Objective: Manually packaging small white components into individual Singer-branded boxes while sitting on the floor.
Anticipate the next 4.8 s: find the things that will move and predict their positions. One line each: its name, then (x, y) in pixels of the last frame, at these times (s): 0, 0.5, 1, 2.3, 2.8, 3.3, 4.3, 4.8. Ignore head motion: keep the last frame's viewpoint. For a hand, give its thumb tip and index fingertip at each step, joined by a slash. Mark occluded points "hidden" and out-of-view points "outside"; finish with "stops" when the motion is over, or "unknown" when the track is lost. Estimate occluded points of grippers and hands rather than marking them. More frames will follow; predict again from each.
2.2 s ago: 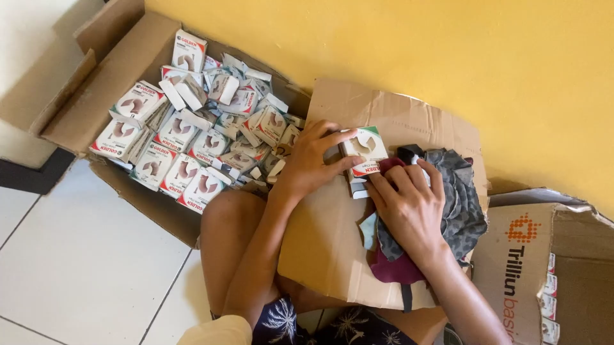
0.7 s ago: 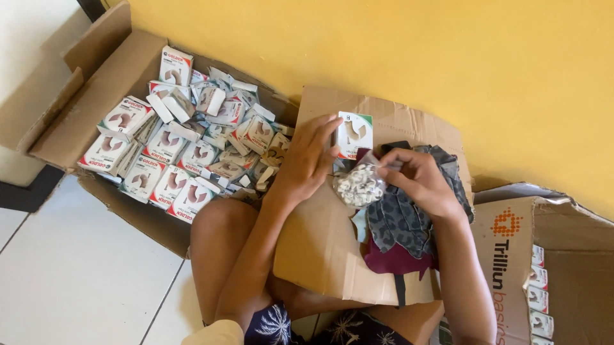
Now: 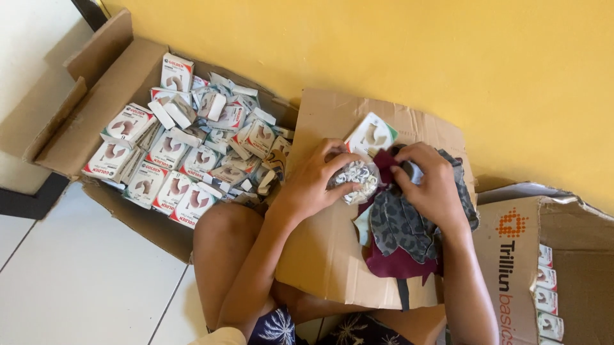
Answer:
clear bag of white clips: (355, 179) (356, 177) (353, 175) (345, 180) (331, 173) stops
maroon and gray patterned rag bundle: (414, 211) (416, 214) (417, 212) (414, 206) (407, 204) stops
left hand: (359, 188)/(359, 161) (356, 182)/(353, 155) (357, 181)/(348, 154) (341, 194)/(338, 168) (325, 163)/(321, 148) (335, 195)/(338, 162) stops
right hand: (392, 169)/(395, 161) (399, 167)/(404, 162) (396, 154)/(385, 165) (371, 178)/(369, 171) (349, 187)/(345, 168) (364, 161)/(364, 154) (348, 169)/(341, 164) (350, 185)/(343, 183)

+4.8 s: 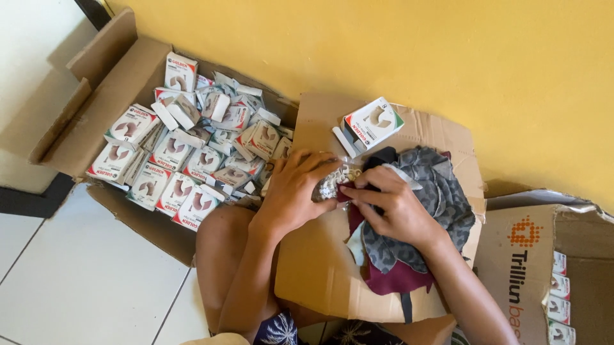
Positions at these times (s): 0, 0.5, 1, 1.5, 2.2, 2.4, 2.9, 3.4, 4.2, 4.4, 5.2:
right hand: (352, 197)/(345, 195) (365, 182)/(357, 175) (355, 203)/(348, 203) (345, 182)/(344, 176) (369, 186)/(354, 182) (370, 186)/(352, 180) (353, 187)/(354, 170) (365, 175)/(359, 170) (339, 184)/(335, 184) (347, 184)/(340, 182) (345, 201)/(341, 199)

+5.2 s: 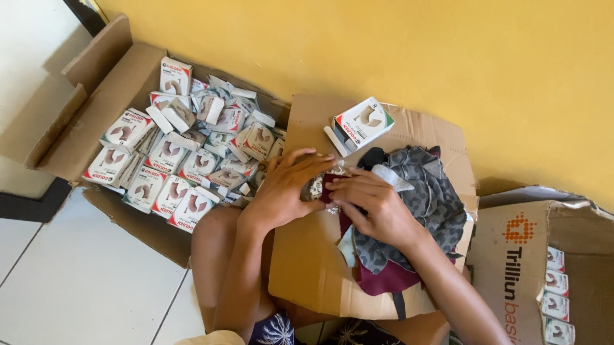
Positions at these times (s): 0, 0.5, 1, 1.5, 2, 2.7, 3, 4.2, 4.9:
right hand: (334, 200)/(330, 198) (331, 201)/(328, 201) (329, 208)/(326, 210) (334, 205)/(337, 206) (340, 197)/(342, 197) (340, 201)/(334, 186) (355, 170)/(347, 161) (335, 189)/(334, 184) (331, 190)/(331, 186)

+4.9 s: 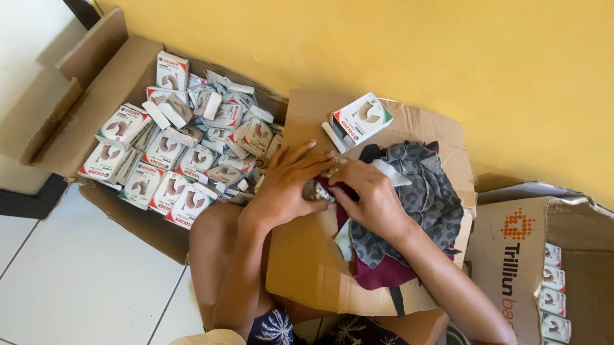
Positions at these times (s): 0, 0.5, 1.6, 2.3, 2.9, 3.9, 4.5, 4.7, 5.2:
left hand: (329, 207)/(334, 167) (328, 206)/(334, 165) (326, 201)/(326, 143) (329, 201)/(327, 142) (327, 198)/(328, 146) (322, 192)/(324, 165) (322, 204)/(324, 164) (327, 201)/(329, 161) (326, 202)/(328, 161)
right hand: (329, 186)/(328, 182) (331, 189)/(327, 191) (337, 171)/(330, 161) (332, 180)/(326, 177) (339, 186)/(335, 182) (342, 176)/(337, 175) (338, 178)/(333, 170) (330, 190)/(325, 187) (338, 184)/(337, 184)

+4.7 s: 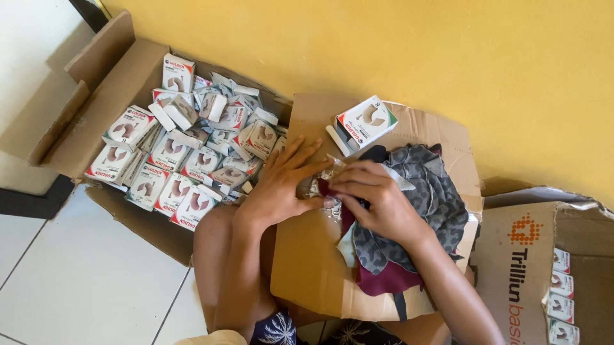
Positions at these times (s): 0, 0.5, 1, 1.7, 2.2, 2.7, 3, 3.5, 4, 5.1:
left hand: (331, 205)/(332, 164) (329, 206)/(331, 165) (324, 206)/(332, 166) (326, 194)/(330, 165) (315, 179)/(300, 176) (313, 184)/(299, 190) (309, 178)/(295, 196) (315, 183)/(299, 156) (325, 192)/(324, 165) (326, 196)/(325, 162)
right hand: (333, 194)/(329, 191) (342, 188)/(340, 188) (338, 200)/(333, 197) (345, 199)/(339, 199) (338, 203)/(338, 196) (345, 189)/(338, 187) (343, 199)/(334, 200) (341, 194)/(336, 193) (350, 179)/(342, 171) (346, 182)/(341, 181)

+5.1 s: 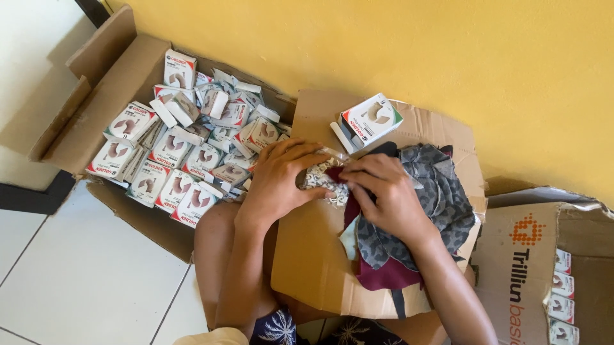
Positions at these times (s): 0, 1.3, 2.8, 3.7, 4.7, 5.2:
left hand: (329, 194)/(328, 160) (334, 204)/(336, 164) (333, 211)/(336, 166) (335, 209)/(337, 167) (329, 172)/(321, 174) (337, 180)/(333, 172)
right hand: (350, 181)/(344, 180) (343, 189)/(339, 189) (346, 197)/(344, 201) (354, 177)/(363, 179) (343, 189)/(352, 176) (355, 186)/(357, 181)

